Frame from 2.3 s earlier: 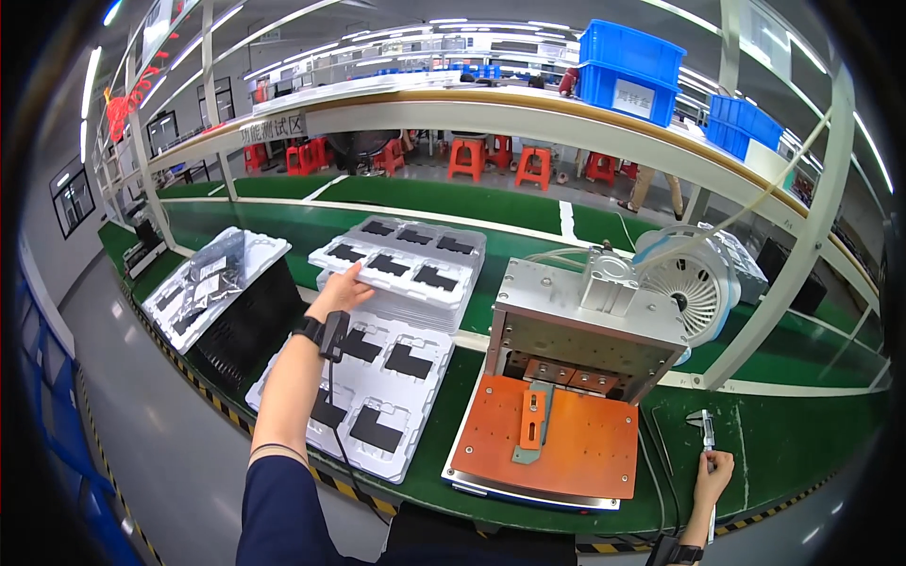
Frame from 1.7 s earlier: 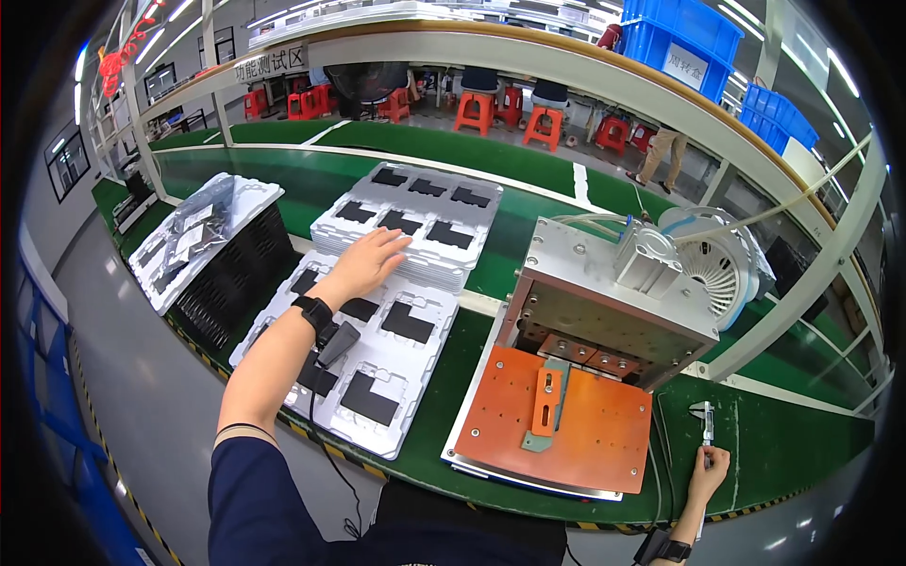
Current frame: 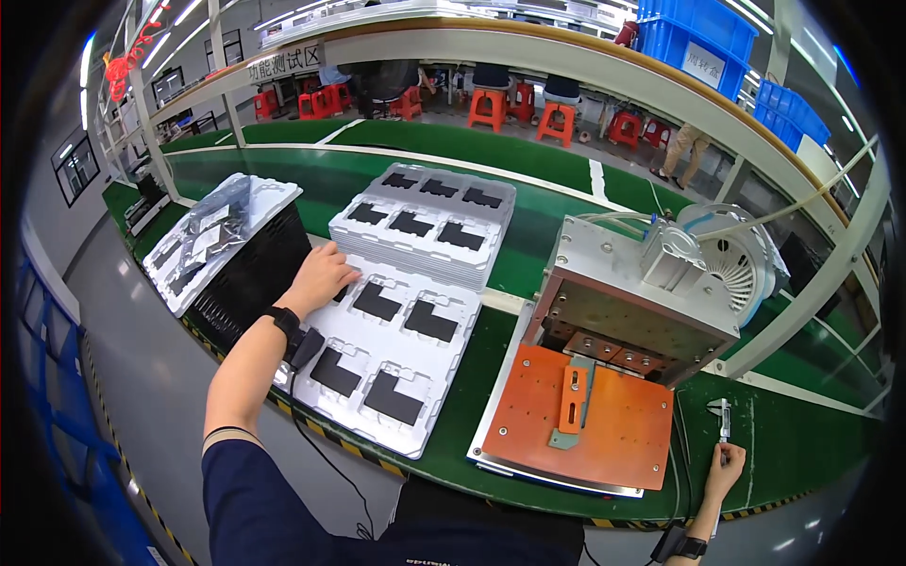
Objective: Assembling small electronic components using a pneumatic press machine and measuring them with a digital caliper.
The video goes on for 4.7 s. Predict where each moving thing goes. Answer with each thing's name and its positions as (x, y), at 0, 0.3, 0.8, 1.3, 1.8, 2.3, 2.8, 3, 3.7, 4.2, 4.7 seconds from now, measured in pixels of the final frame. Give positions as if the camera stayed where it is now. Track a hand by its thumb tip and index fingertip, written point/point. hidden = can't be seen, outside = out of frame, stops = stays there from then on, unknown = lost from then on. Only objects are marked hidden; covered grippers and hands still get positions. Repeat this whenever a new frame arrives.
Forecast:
black L-shaped component: (338, 291) (342, 277) (579, 448) (617, 424) (595, 429) (594, 430) (593, 430) (593, 432) (591, 433) (595, 412) (591, 422)
left hand: (357, 279)/(349, 277) (361, 254)/(345, 258) (606, 415)/(580, 415) (567, 436)/(590, 400) (547, 516)/(587, 453) (553, 513)/(583, 454) (554, 516)/(583, 455) (554, 515)/(582, 456) (544, 517)/(577, 457) (549, 504)/(581, 433) (555, 502)/(581, 437)
right hand: (719, 448)/(722, 449) (758, 445)/(758, 438) (582, 454)/(581, 430) (645, 435)/(644, 426) (609, 419)/(607, 397) (610, 425)/(612, 405) (612, 421)/(612, 401) (614, 422)/(611, 398) (608, 422)/(601, 392) (605, 441)/(614, 416) (602, 440)/(615, 415)

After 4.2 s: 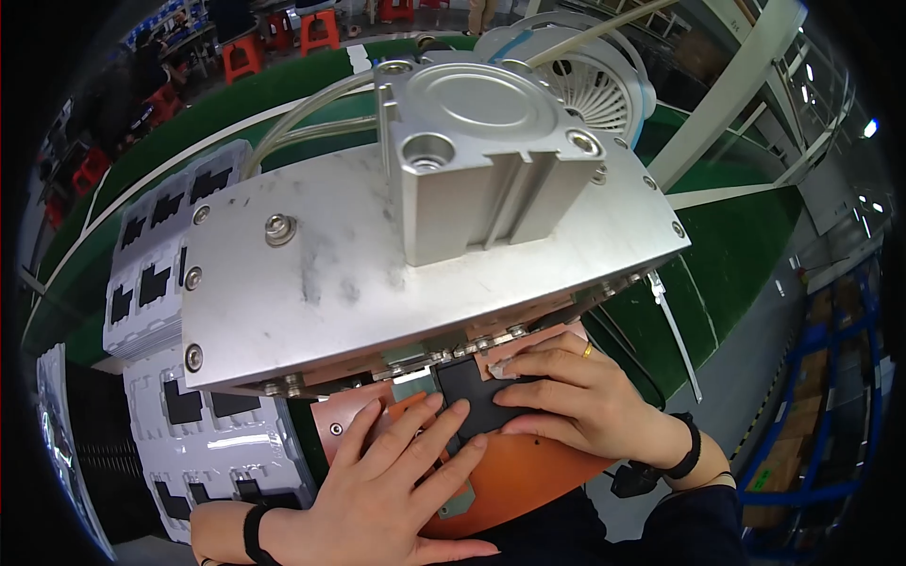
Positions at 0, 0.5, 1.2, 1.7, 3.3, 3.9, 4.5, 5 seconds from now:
black L-shaped component: (478, 400) (479, 409) (490, 416) (491, 415) (498, 419) stops
right hand: (514, 435)/(508, 402) (509, 437)/(508, 403) (512, 440)/(515, 411) (514, 442)/(527, 414) (519, 441)/(535, 415) (519, 440)/(540, 415) stops

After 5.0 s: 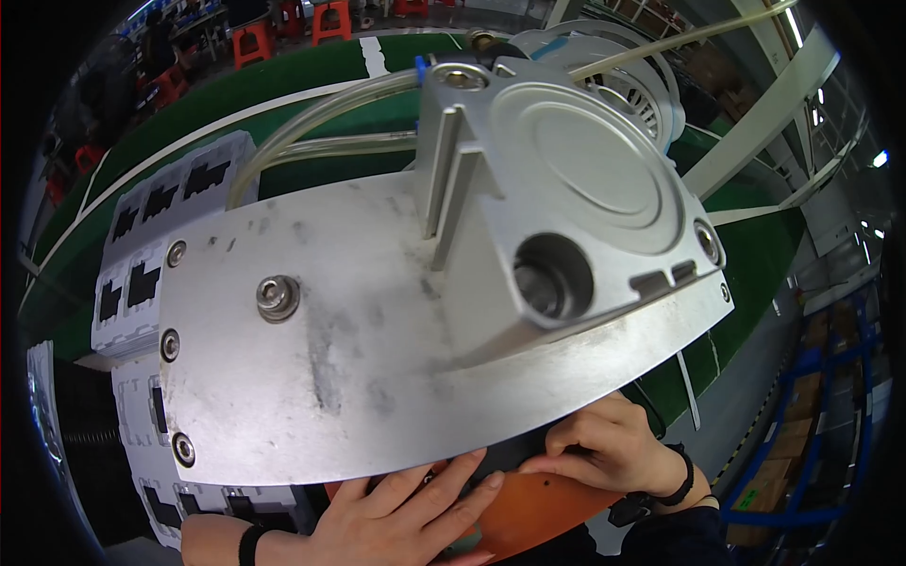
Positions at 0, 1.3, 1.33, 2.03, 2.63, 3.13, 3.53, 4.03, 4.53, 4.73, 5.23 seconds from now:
digital caliper: (685, 372) (685, 372) (685, 372) (685, 372) (685, 372) (685, 372) (685, 372) (666, 325) (726, 352) (655, 466) (620, 492)
black L-shaped component: (507, 453) (500, 441) (500, 442) (468, 503) (479, 530) (482, 527) outside (416, 491) (418, 500) (413, 496) (415, 504)
right hand: (527, 476)/(554, 454) (528, 472)/(563, 453) (528, 472)/(564, 453) (497, 525)/(478, 462) (524, 470)/(507, 461) (483, 524)/(474, 498) outside (653, 334)/(664, 315) (713, 366)/(728, 340) (635, 471)/(677, 425) (591, 493)/(634, 448)

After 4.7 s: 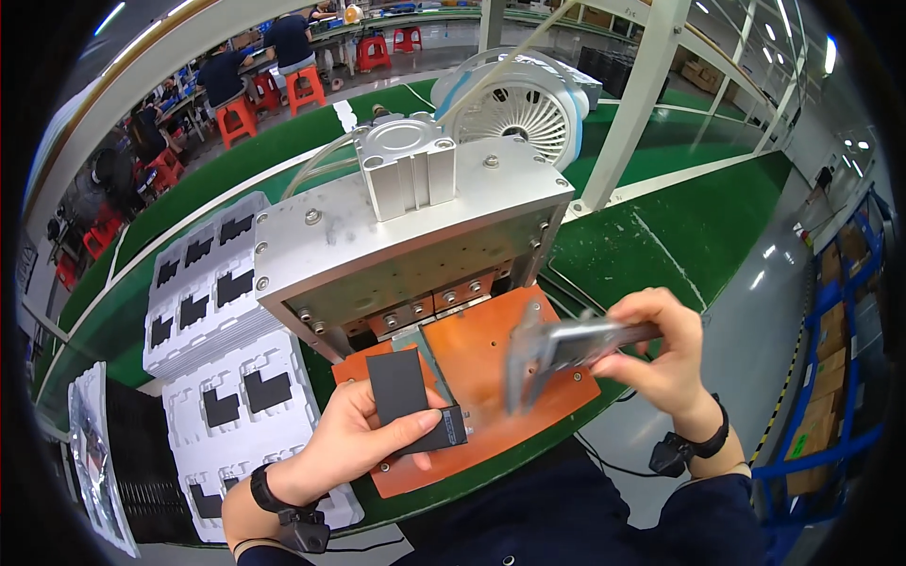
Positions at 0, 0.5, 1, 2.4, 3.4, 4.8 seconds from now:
digital caliper: (587, 340) (550, 352) (548, 352) (551, 362) (644, 263) (636, 263)
black L-shaped component: (408, 405) (406, 408) (406, 404) (409, 393) (188, 424) (185, 421)
black L-shaped component: (266, 391) (266, 391) (266, 391) (266, 391) (266, 391) (293, 375)
left hand: (429, 416)/(440, 405) (428, 419)/(442, 409) (430, 419)/(441, 410) (431, 409)/(442, 397) (189, 442)/(189, 408) (291, 388)/(291, 348)
right hand: (590, 363)/(612, 315) (549, 382)/(565, 329) (547, 382)/(564, 327) (551, 391)/(574, 336) (638, 269)/(647, 253) (639, 258)/(646, 256)

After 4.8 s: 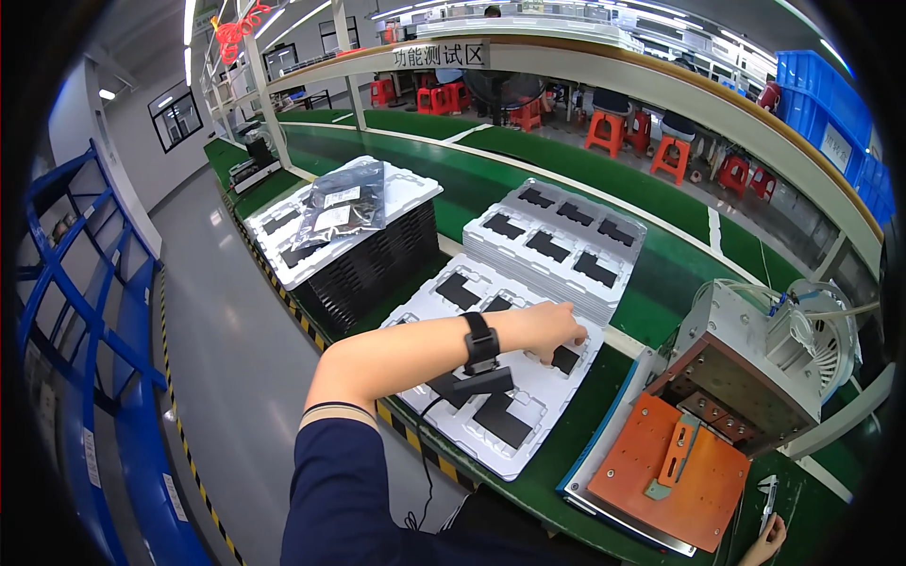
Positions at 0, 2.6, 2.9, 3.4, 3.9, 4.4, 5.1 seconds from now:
digital caliper: (766, 516) (774, 500) stops
black L-shaped component: (562, 358) (678, 480) (686, 479) (687, 475) (685, 476) stops
right hand: (773, 513)/(775, 517) (685, 475)/(685, 458) (686, 479)/(691, 457) (679, 484)/(692, 468) (685, 485)/(696, 463) (686, 481)/(692, 455) (680, 488)/(682, 464)

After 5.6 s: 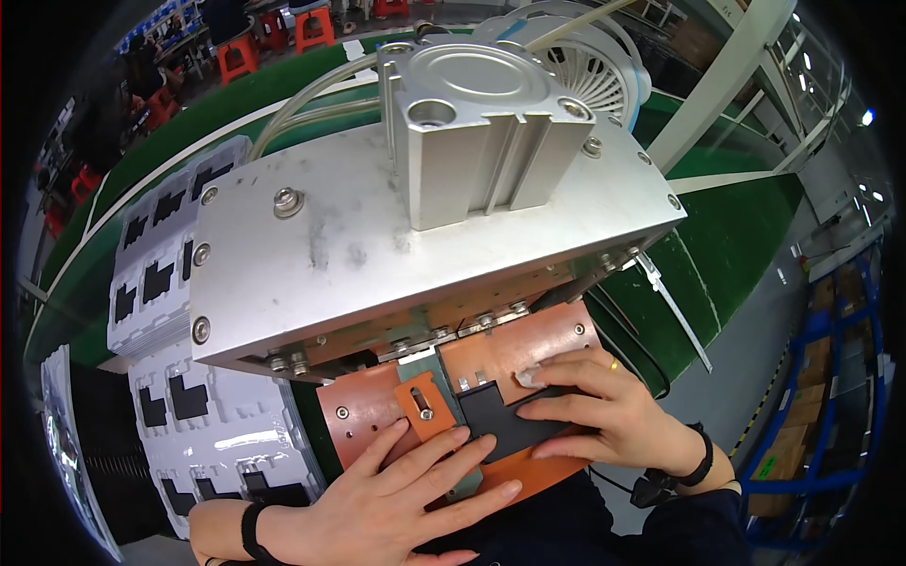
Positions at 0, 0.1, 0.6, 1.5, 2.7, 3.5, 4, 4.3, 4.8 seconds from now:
black L-shaped component: (500, 422) (499, 415) (486, 384) (499, 406) (525, 393) (252, 382) stops
left hand: (469, 556)/(499, 493) (467, 555)/(495, 487) (462, 549)/(479, 468) (463, 530)/(485, 441) (459, 499)/(458, 435) (231, 387)/(194, 350) (240, 398)/(208, 350) (216, 388)/(198, 374) (235, 381)/(220, 354)
right hand: (538, 448)/(524, 405) (538, 440)/(528, 408) (522, 418)/(516, 385) (526, 418)/(520, 387) (547, 422)/(559, 400) (549, 416)/(559, 395) (546, 419)/(557, 405) stops

